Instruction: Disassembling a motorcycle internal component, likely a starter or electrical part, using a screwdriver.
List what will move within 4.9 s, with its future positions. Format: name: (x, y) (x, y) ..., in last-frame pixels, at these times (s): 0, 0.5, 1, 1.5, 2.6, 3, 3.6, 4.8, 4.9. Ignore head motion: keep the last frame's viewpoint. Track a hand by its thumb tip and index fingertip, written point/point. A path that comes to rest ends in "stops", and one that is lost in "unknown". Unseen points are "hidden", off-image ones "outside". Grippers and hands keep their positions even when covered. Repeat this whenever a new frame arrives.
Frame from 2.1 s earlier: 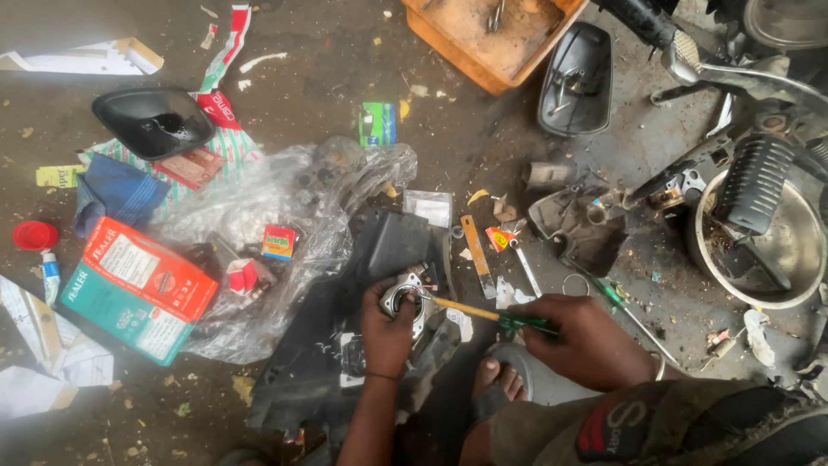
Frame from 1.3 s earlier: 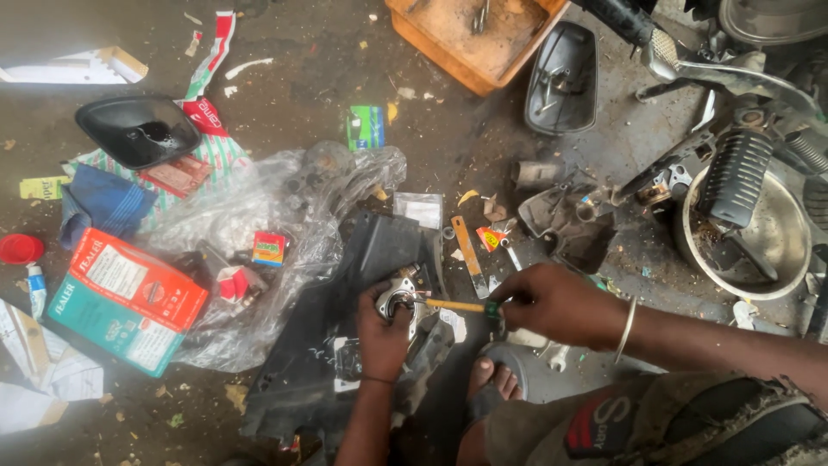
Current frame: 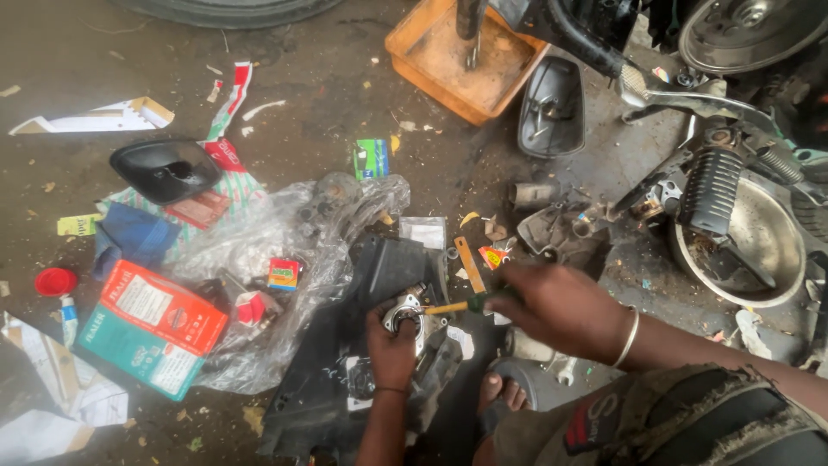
green-handled screwdriver with yellow shaft: (466, 306) (475, 294) (477, 340) (482, 346) (479, 339) (501, 316) (464, 283) (455, 283) (460, 287)
right hand: (488, 319)/(489, 284) (506, 283)/(510, 267) (432, 326)/(422, 306) (426, 322)/(431, 317) (429, 345)/(429, 325) (455, 284)/(454, 276) (521, 233)/(509, 257) (500, 239)/(487, 251) (487, 265)/(494, 263)

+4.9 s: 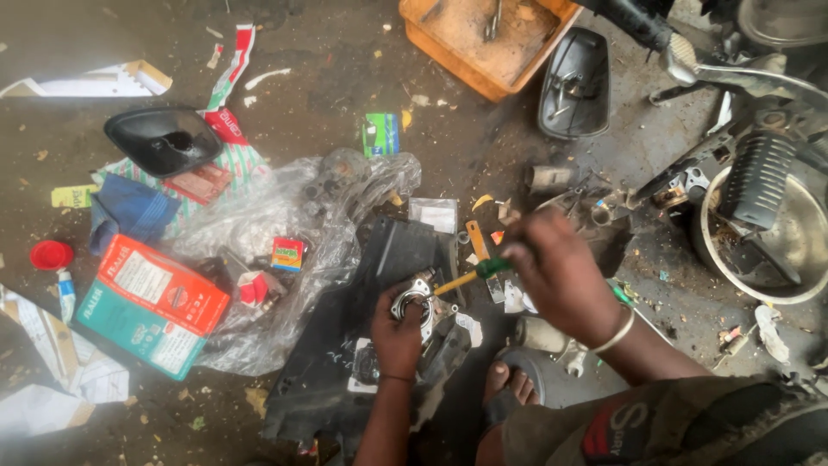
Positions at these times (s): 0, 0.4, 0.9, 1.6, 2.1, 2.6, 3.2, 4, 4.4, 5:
green-handled screwdriver with yellow shaft: (475, 274) (478, 287) (472, 287) (486, 290) (484, 291) (496, 293) (505, 300) (511, 307) (511, 322) (512, 332)
metal carburetor body: (414, 303) (417, 300) (417, 299) (427, 299) (425, 300) (430, 297) stops
left hand: (418, 301)/(409, 287) (417, 301)/(410, 285) (418, 302)/(411, 284) (471, 305)/(423, 274) (445, 301)/(417, 291) (444, 307)/(417, 284) (450, 310)/(437, 303) (449, 315)/(433, 310) stops
right hand: (505, 253)/(513, 251) (509, 298)/(521, 279) (496, 301)/(519, 279) (515, 291)/(521, 278) (506, 286)/(517, 277) (530, 303)/(532, 281) (545, 315)/(552, 293) (543, 323)/(547, 300) (549, 353)/(539, 321) (543, 357)/(541, 336)

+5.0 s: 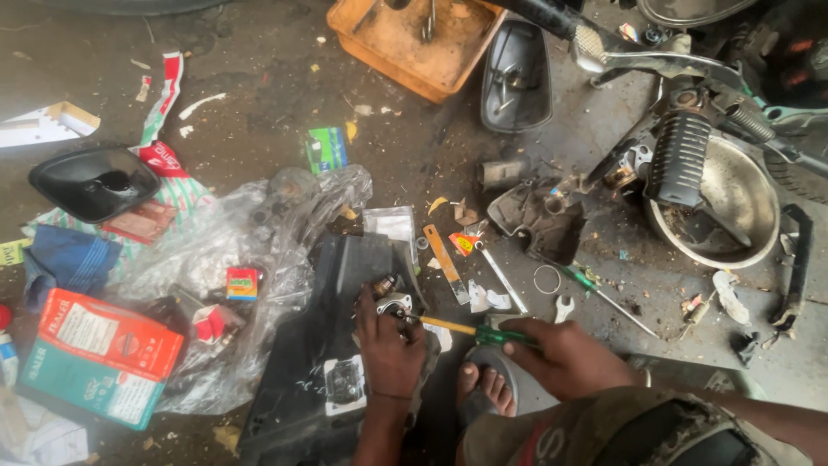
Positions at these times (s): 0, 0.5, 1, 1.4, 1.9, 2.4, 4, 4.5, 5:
metal carburetor body: (395, 308) (395, 308) (397, 308) (398, 309) (398, 312) (399, 308) hidden hidden (407, 333)
right hand: (503, 352)/(501, 330) (520, 372)/(500, 338) (515, 366)/(487, 327) (506, 354)/(487, 331) (516, 352)/(486, 327) (508, 341)/(502, 331) unknown

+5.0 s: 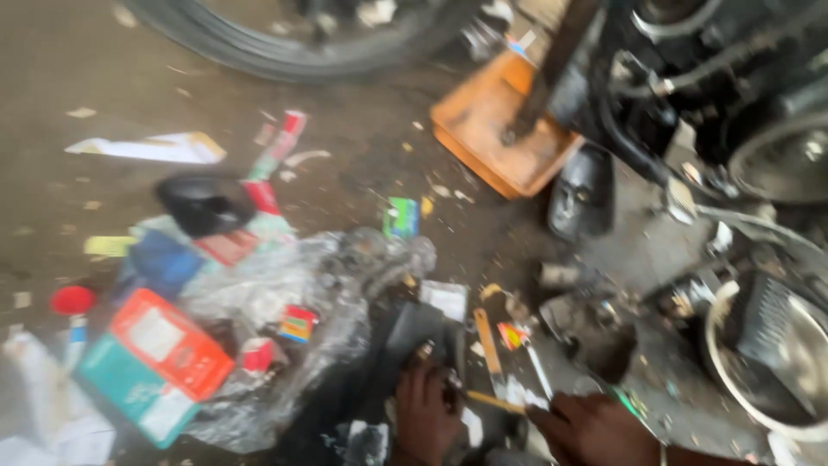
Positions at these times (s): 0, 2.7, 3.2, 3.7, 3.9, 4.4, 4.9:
green-handled screwdriver with yellow shaft: (515, 409) hidden hidden (512, 401) (515, 395) (539, 394) outside
metal carburetor body: (441, 383) hidden hidden (428, 365) (436, 356) (452, 366) (445, 373)

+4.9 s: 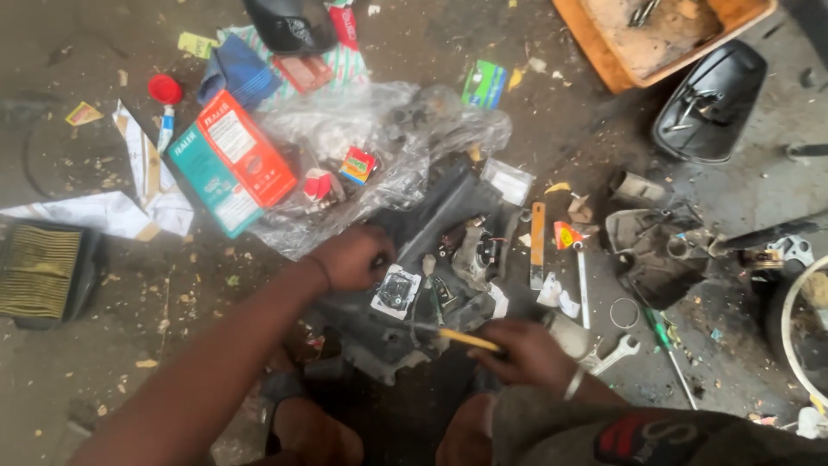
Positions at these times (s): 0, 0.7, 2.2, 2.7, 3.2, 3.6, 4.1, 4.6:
green-handled screwdriver with yellow shaft: (484, 344) (464, 339) (512, 215) (533, 203) (516, 209) (494, 281) (527, 281) (484, 247)
metal carburetor body: (476, 254) (476, 254) (476, 254) (476, 254) (476, 254) (476, 254) (476, 254) (465, 240)
small metal screw: hidden hidden (467, 219) (474, 214) (471, 226) (457, 290) hidden hidden
left hand: (382, 268)/(391, 259) (388, 295)/(391, 289) (448, 220)/(457, 219) (468, 219)/(474, 207) (460, 221)/(466, 214) (450, 285)/(455, 277) (479, 296)/(474, 298) (463, 261)/(453, 208)
right hand: (476, 354)/(478, 342) (466, 355)/(464, 337) (478, 226)/(474, 211) (487, 221)/(484, 209) (477, 234)/(480, 223) (461, 298)/(462, 281) (502, 298)/(507, 294) (467, 253)/(468, 251)

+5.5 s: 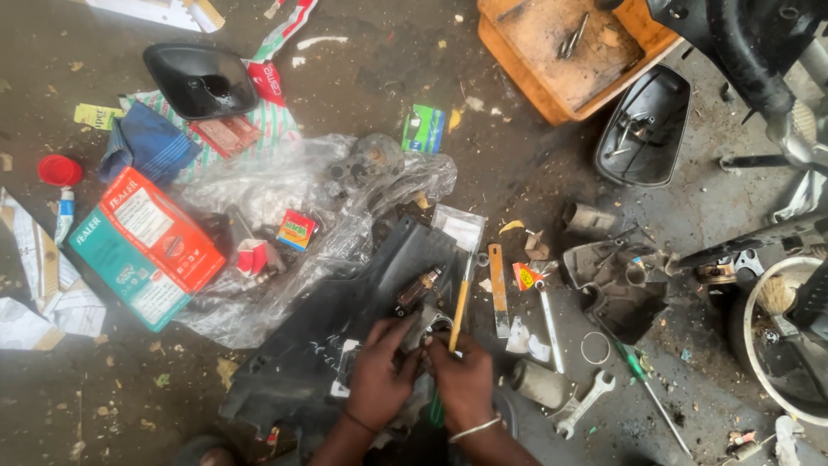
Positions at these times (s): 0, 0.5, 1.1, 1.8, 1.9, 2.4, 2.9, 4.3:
green-handled screwdriver with yellow shaft: (455, 334) (459, 337) (458, 334) (482, 354) (462, 384) (478, 399) (482, 400) (510, 370)
left hand: (419, 352)/(417, 312) (422, 351)/(423, 311) (433, 335)/(423, 315) (393, 340)/(388, 327) (394, 340)/(390, 325) (402, 337)/(397, 322) (408, 342)/(403, 327) (421, 335)/(417, 316)
right hand: (430, 340)/(428, 338) (439, 339)/(435, 336) (440, 336)/(434, 336) (479, 396)/(493, 344) (497, 428)/(489, 376) (510, 437)/(497, 399) (513, 439)/(499, 401) (572, 410)/(573, 384)

